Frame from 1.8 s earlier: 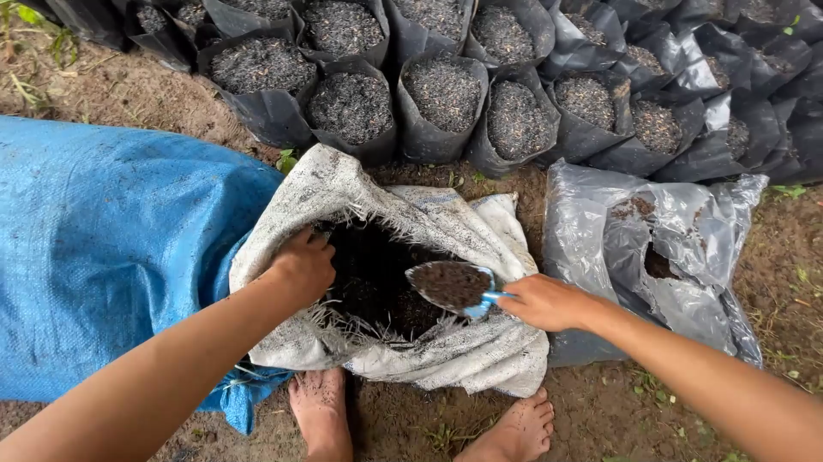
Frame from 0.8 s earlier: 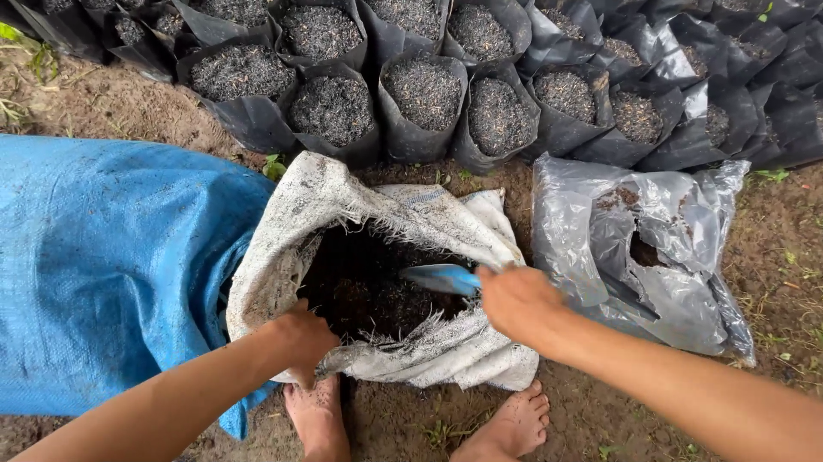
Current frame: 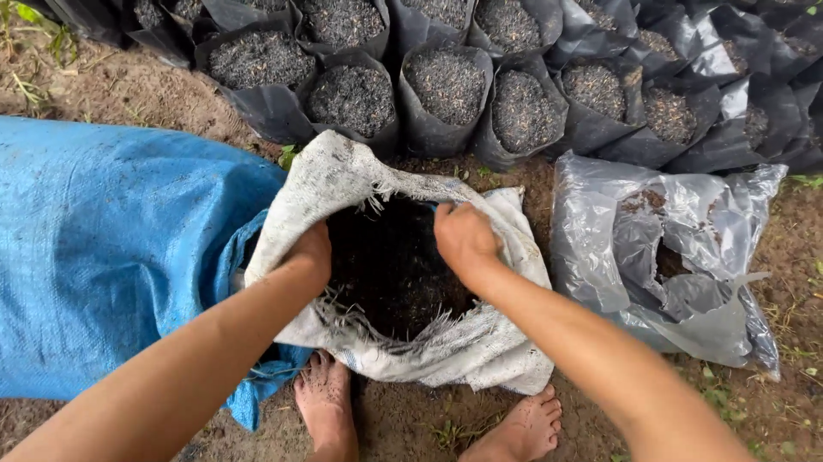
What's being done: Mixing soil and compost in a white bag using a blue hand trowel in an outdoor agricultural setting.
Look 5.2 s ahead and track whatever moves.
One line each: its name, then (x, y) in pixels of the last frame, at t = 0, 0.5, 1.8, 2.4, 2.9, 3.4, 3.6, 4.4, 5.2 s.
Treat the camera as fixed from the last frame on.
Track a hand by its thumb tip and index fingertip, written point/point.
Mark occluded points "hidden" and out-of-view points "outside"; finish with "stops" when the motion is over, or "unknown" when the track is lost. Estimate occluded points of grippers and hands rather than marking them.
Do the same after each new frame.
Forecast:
blue hand trowel: (433, 205) (392, 217) (392, 241) (387, 193) (444, 215) (398, 294) (397, 256) (386, 306) (381, 248)
white woven sack of soil: (399, 272) (389, 275) (390, 271) (389, 272) (389, 271) (389, 275) (389, 275) (390, 274) (384, 288)
left hand: (336, 281)/(353, 248) (306, 296)/(327, 262) (268, 288)/(309, 253) (260, 287)/(308, 258) (269, 295)/(321, 272) (269, 308)/(311, 277) (269, 311)/(309, 279) (293, 322)/(310, 285) (290, 435)/(316, 412)
right hand: (452, 218)/(455, 209) (411, 230)/(413, 225) (421, 256)/(423, 247) (412, 205)/(412, 202) (462, 229)/(469, 222) (428, 305)/(437, 308) (421, 266)/(426, 272) (409, 306)/(420, 307) (403, 254)/(409, 254)

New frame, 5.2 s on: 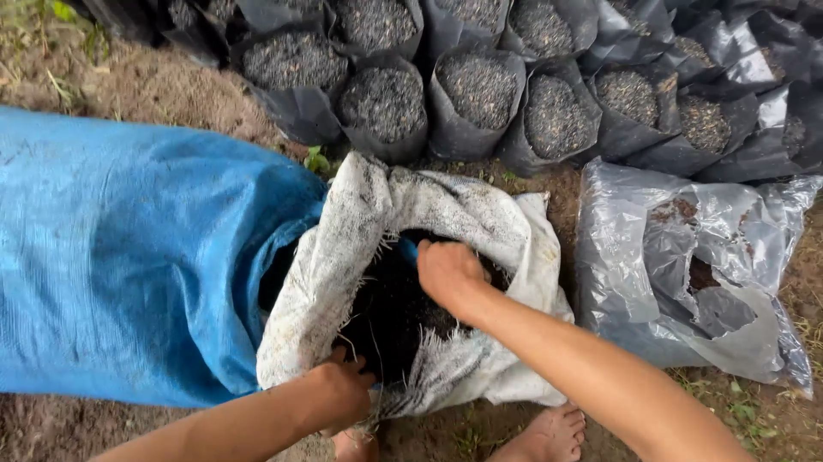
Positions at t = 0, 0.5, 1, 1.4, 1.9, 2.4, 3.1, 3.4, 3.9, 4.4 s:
blue hand trowel: (409, 249) (436, 243) (445, 275) (458, 271) (464, 269) (450, 279) (453, 202) (442, 264) (462, 261) (467, 265)
white woven sack of soil: (411, 290) (410, 280) (410, 284) (415, 287) (419, 286) (423, 282) (415, 256) (419, 259) stops
left hand: (318, 436)/(342, 413) (317, 323)/(333, 303) (349, 381)/(372, 366) (373, 411)/(403, 404) (410, 416)/(429, 423) (393, 188)/(401, 164) (368, 137)/(390, 119) (344, 141)/(378, 123) (378, 133)/(395, 118) (375, 147)/(412, 121)
right hand: (432, 256)/(437, 256) (468, 262)/(470, 266) (462, 284)/(471, 294) (477, 278)/(486, 297) (516, 296)/(503, 276) (481, 305)/(487, 296) (476, 223)/(472, 211) (468, 282)/(473, 275) (491, 292)/(491, 281) (492, 299)/(495, 290)

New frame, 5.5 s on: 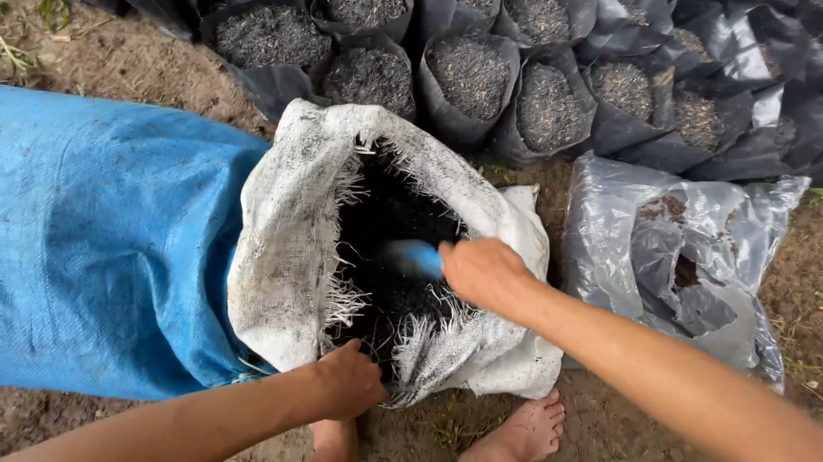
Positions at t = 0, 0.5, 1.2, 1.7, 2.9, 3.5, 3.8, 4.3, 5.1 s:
blue hand trowel: (420, 259) (417, 276) (437, 327) (417, 246) (412, 247) (406, 272) (377, 237) (400, 223) (380, 205)
left hand: (359, 405)/(369, 401) (367, 402)/(382, 424) (354, 412)/(395, 426) (358, 390)/(391, 377) (330, 409)/(384, 345) (271, 321)/(283, 312) (271, 319)/(285, 306) (270, 317)/(285, 305) (279, 313)/(290, 303)
right hand: (466, 257)/(459, 263) (448, 276)/(459, 287) (463, 330)/(480, 334) (451, 245)/(462, 258) (434, 260)/(438, 267) (440, 284)/(442, 289) (403, 245)/(408, 259) (430, 234)/(430, 245) (402, 221)/(411, 226)

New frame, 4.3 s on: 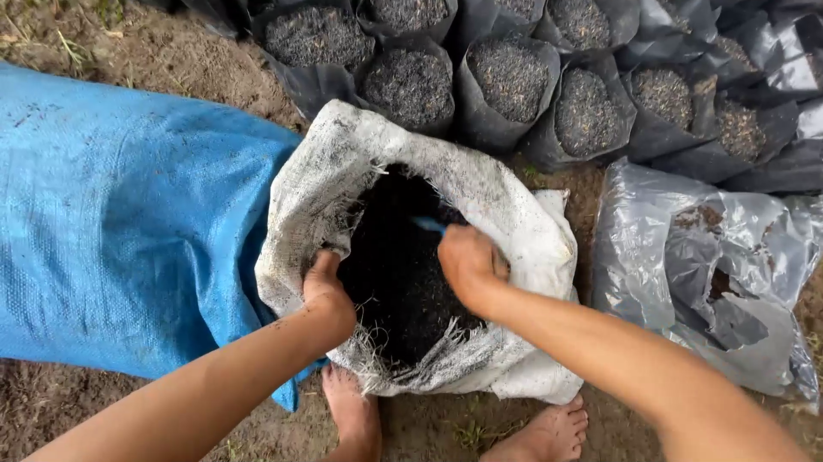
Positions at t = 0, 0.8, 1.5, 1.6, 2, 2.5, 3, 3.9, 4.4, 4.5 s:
blue hand trowel: (433, 226) (415, 207) (440, 265) (450, 224) (449, 306) (462, 284) (464, 266) (443, 259) (465, 296) (451, 313)
left hand: (310, 313)/(321, 302) (317, 310)/(325, 300) (316, 318)/(325, 302) (316, 319)/(325, 303) (321, 313)/(328, 305) (335, 315)/(334, 305) stops
right hand: (464, 239)/(463, 249) (437, 225)/(445, 230) (465, 275)/(472, 280) (480, 235)/(485, 242) (477, 337)/(494, 334) (484, 307)/(498, 309) (483, 298)/(487, 304) (470, 272)/(475, 281) (499, 307)/(510, 319) (488, 328)/(502, 342)

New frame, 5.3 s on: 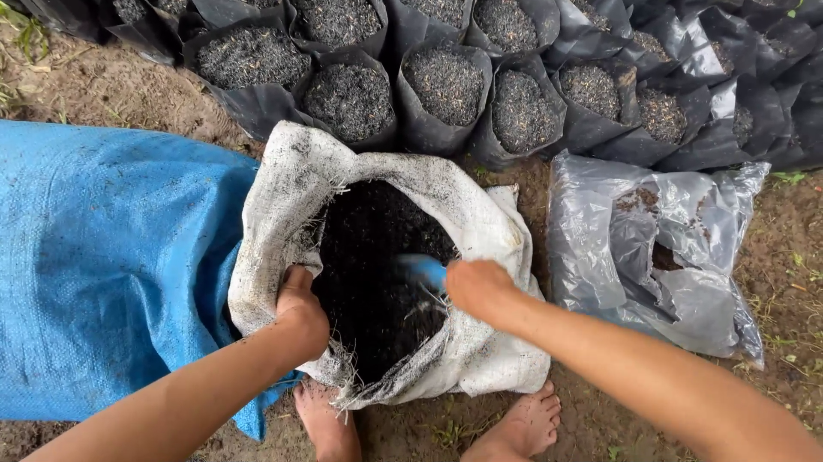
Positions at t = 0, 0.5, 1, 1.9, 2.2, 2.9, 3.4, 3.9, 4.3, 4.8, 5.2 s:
blue hand trowel: (428, 271) (407, 290) (398, 267) (399, 250) (396, 262) (392, 199) (377, 203) (419, 200) (412, 209) (435, 207) (396, 223)
left hand: (302, 331)/(295, 321) (297, 331)/(300, 318) (313, 328)/(298, 325) (318, 327)/(305, 329) (314, 332)/(302, 327) (325, 361)/(306, 340) (301, 353)/(303, 330) (308, 364)/(307, 344) (304, 368)/(310, 343) (370, 263)/(358, 231) (297, 207)/(297, 180)
right hand: (458, 280)/(475, 288) (439, 300)/(449, 315) (425, 277)/(434, 281) (422, 261)/(426, 265) (416, 282)/(420, 285) (422, 213)/(417, 213) (407, 216)/(405, 221) (445, 218)/(446, 213) (439, 227)/(449, 228) (453, 228)/(458, 234) (423, 239)/(429, 239)

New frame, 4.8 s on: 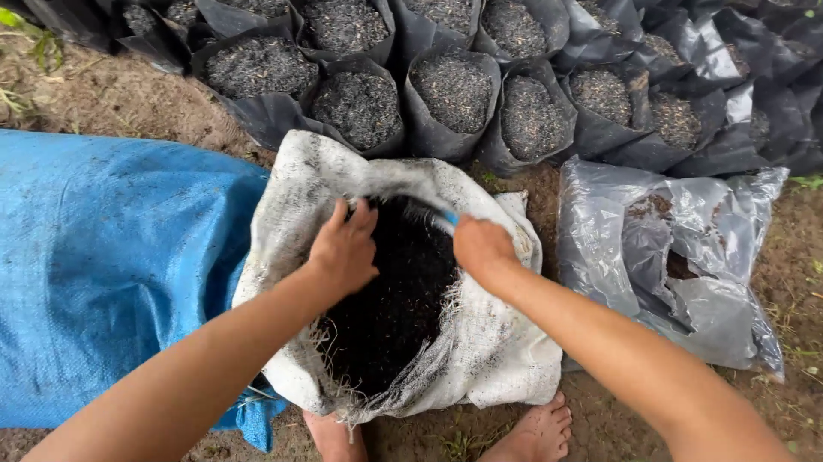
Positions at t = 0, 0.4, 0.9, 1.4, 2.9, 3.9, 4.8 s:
blue hand trowel: (444, 216) (404, 232) (378, 218) (375, 212) (385, 249) (386, 261) (368, 272)
white woven sack of soil: (399, 282) (392, 275) (386, 275) stops
left hand: (378, 273)/(366, 241) (305, 217)/(304, 190) (286, 207)/(293, 171) (281, 206)/(295, 166) (298, 261)/(299, 230) (295, 269)/(312, 235) (293, 277)/(303, 242)
right hand: (462, 236)/(467, 242) (431, 248)/(437, 248) (406, 230)/(409, 241) (403, 226)/(405, 239) (408, 262)/(417, 265) (398, 274)/(413, 274) (383, 289)/(399, 288)

